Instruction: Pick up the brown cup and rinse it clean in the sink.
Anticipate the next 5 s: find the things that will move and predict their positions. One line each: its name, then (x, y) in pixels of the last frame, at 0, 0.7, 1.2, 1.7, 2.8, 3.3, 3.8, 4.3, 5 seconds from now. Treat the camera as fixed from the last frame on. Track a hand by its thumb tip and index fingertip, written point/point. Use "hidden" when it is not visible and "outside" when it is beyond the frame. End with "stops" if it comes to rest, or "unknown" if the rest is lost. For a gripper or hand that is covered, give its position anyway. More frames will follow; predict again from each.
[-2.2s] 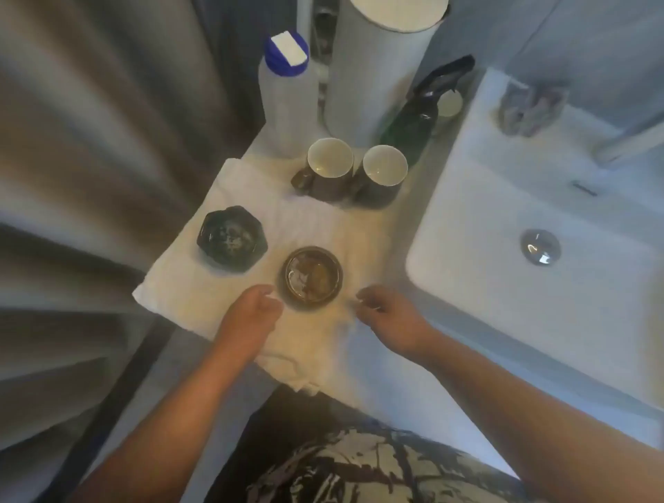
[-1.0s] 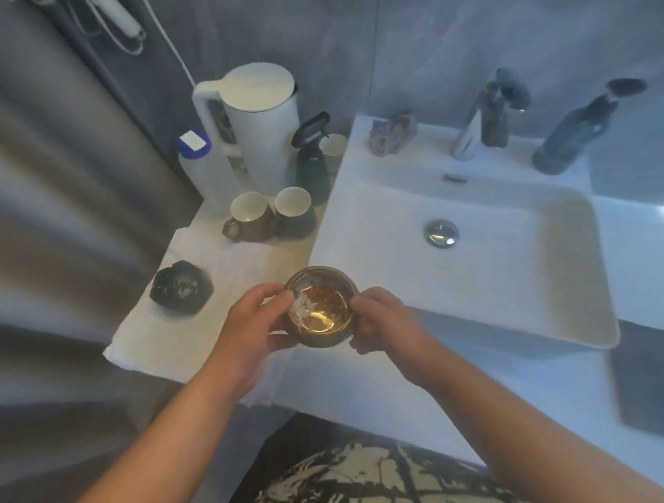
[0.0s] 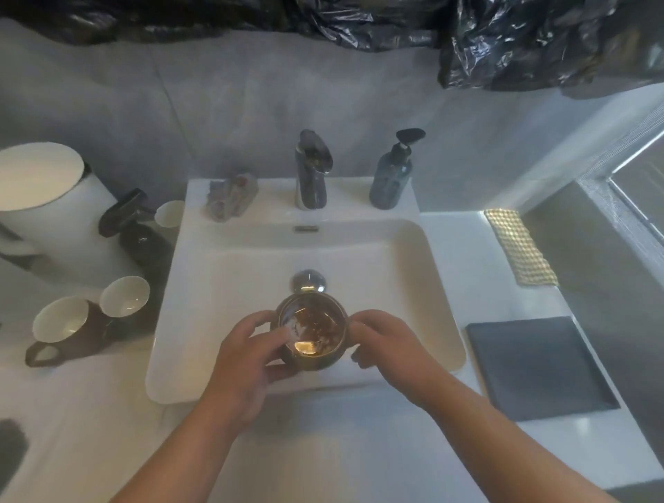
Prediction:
brown ceramic cup: (311, 330) (308, 252) (312, 244) (318, 246) (316, 241) (315, 245) (319, 244) (316, 251) (310, 248)
left hand: (292, 334)/(286, 316) (290, 255)/(286, 244) (292, 250)/(299, 241) (296, 253)/(312, 252) (299, 245)/(299, 228) (302, 237)/(314, 242) (300, 244)/(309, 232) (295, 262)/(308, 238) (286, 226)/(303, 222)
right hand: (350, 327)/(342, 329) (328, 176)/(325, 163) (324, 149)/(322, 137) (343, 230)/(328, 234) (335, 247)/(331, 233) (335, 236)/(338, 240) (342, 243)/(332, 245) (336, 240)/(325, 244) (324, 230)/(309, 244)

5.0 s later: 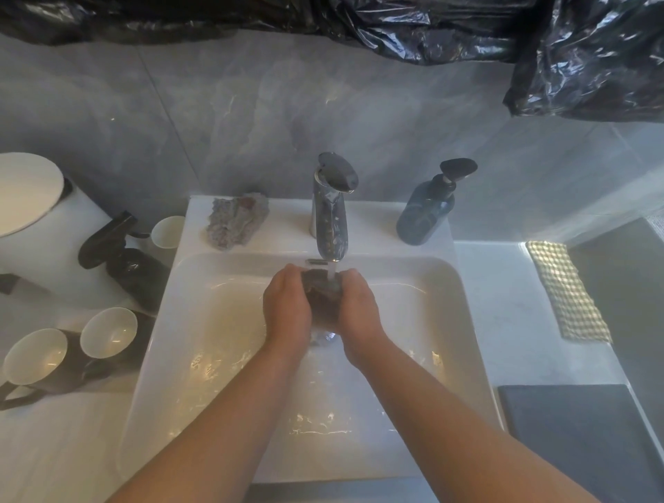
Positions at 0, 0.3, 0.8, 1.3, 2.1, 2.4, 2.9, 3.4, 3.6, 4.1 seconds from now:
brown ceramic cup: (323, 299) (325, 299) (328, 302) (329, 300) (332, 295) (327, 290) (334, 290) (332, 290) (329, 285) (332, 292)
left hand: (296, 269)/(317, 266) (302, 269)/(319, 281) (302, 270)/(321, 282) (298, 268)/(316, 282) (309, 283)/(329, 285) (303, 270)/(308, 270) (310, 269)/(319, 268) (303, 282)/(325, 272) (298, 269)/(307, 267) (324, 286)/(334, 274)
right hand: (341, 275)/(322, 287) (346, 272)/(332, 291) (356, 273)/(346, 290) (358, 276)/(347, 288) (362, 273)/(348, 261) (359, 281)/(340, 287) (357, 287)/(342, 287) (361, 282)/(340, 284) (356, 281)/(334, 271) (353, 291)/(341, 273)

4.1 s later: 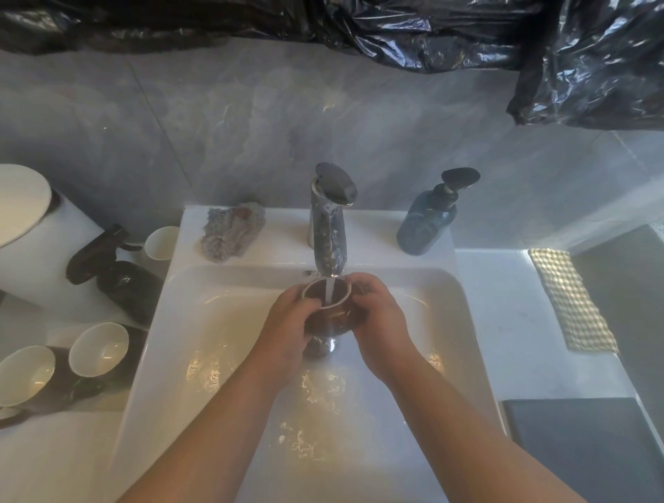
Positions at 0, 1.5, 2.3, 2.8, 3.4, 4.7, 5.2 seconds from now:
brown ceramic cup: (331, 307) (327, 321) (328, 321) (325, 314) (331, 300) (337, 301) (331, 306)
left hand: (322, 301)/(333, 288) (301, 288)/(314, 300) (302, 289)/(313, 301) (310, 286)/(333, 296) (306, 266)/(320, 275) (309, 271)/(331, 276) (303, 274)/(324, 291)
right hand: (352, 306)/(340, 287) (350, 287)/(338, 303) (348, 296)/(340, 303) (347, 290)/(329, 283) (357, 271)/(324, 292) (360, 291)/(344, 281) (356, 295)/(348, 289)

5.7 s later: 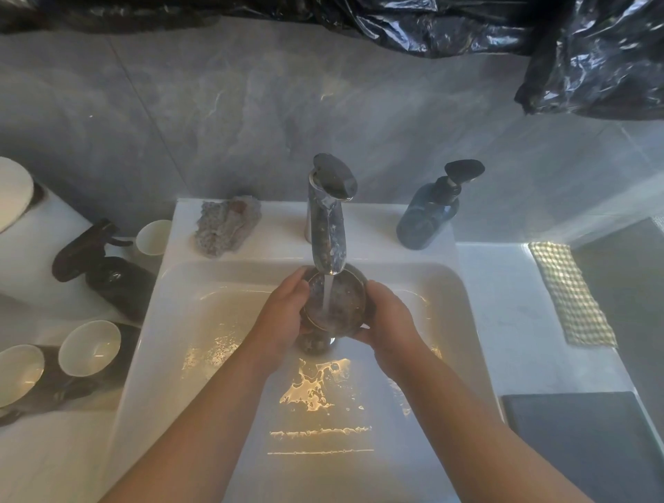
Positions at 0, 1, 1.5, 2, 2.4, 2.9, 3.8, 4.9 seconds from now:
brown ceramic cup: (334, 300) (326, 301) (326, 313) (330, 314) (328, 311) (325, 308) (330, 303) (333, 301)
left hand: (303, 282)/(326, 275) (308, 270)/(322, 274) (298, 282)/(316, 293) (310, 266)/(326, 276) (311, 275)/(330, 282) (295, 279)/(317, 287) (300, 279)/(313, 274) (319, 270)/(341, 284)
right hand: (366, 286)/(345, 287) (337, 290)/(328, 290) (354, 277)/(327, 292) (346, 276)/(324, 290) (340, 285)/(324, 291) (356, 278)/(331, 294) (359, 288)/(340, 290) (356, 282)/(341, 284)

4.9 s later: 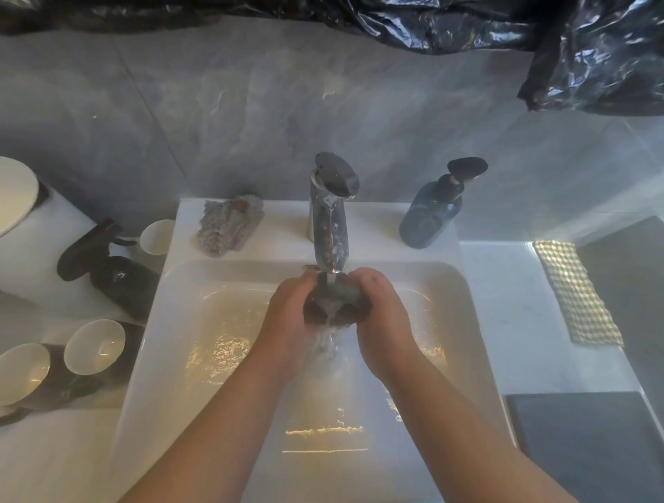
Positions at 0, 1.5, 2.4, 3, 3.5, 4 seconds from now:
brown ceramic cup: (336, 300) (337, 302) (331, 305) (329, 306) (328, 309) (327, 318)
chrome faucet lever: (336, 174) (336, 174) (331, 169) (330, 170) (335, 180) (339, 187)
left hand: (321, 269)/(344, 282) (347, 308)/(342, 300) (309, 271)/(327, 281) (305, 273)/(326, 279) (308, 273)/(326, 283) (301, 278)/(324, 294)
right hand: (359, 281)/(344, 282) (351, 277)/(334, 290) (344, 198)/(326, 176) (346, 206)/(330, 177) (347, 234)/(337, 198) (369, 305)/(352, 327)

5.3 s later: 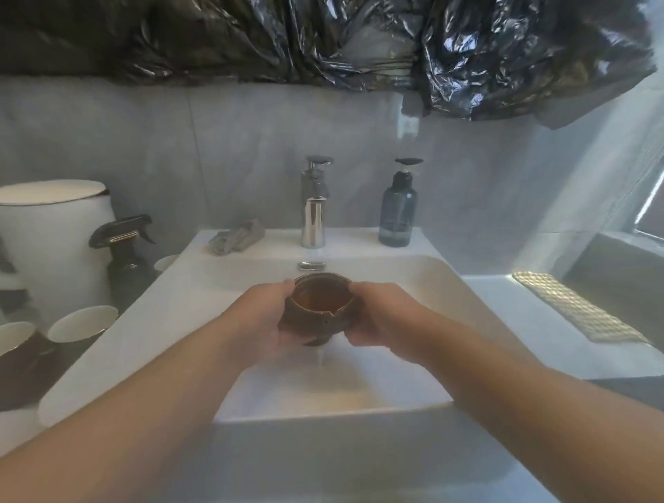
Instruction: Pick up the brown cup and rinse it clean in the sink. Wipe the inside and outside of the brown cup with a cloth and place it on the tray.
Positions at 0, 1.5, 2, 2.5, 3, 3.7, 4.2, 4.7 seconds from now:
brown ceramic cup: (321, 307) (324, 250) (327, 242) (325, 245) (316, 281) (131, 271) (126, 273) (199, 262)
crumpled grey cloth: (237, 239) (237, 239) (237, 239) (237, 239) (237, 239) (237, 239) (229, 240) (302, 240)
left hand: (294, 288)/(314, 300) (310, 258)/(304, 237) (309, 257)/(300, 216) (304, 242)/(309, 224) (289, 242)/(326, 267) (92, 243)/(124, 251) (83, 243)/(115, 249) (157, 222)/(187, 237)
right hand: (351, 291)/(343, 302) (353, 256)/(339, 233) (344, 264)/(346, 226) (341, 253)/(336, 229) (358, 238)/(325, 264) (236, 259)/(235, 246) (236, 242)/(241, 251) (323, 206)/(307, 209)

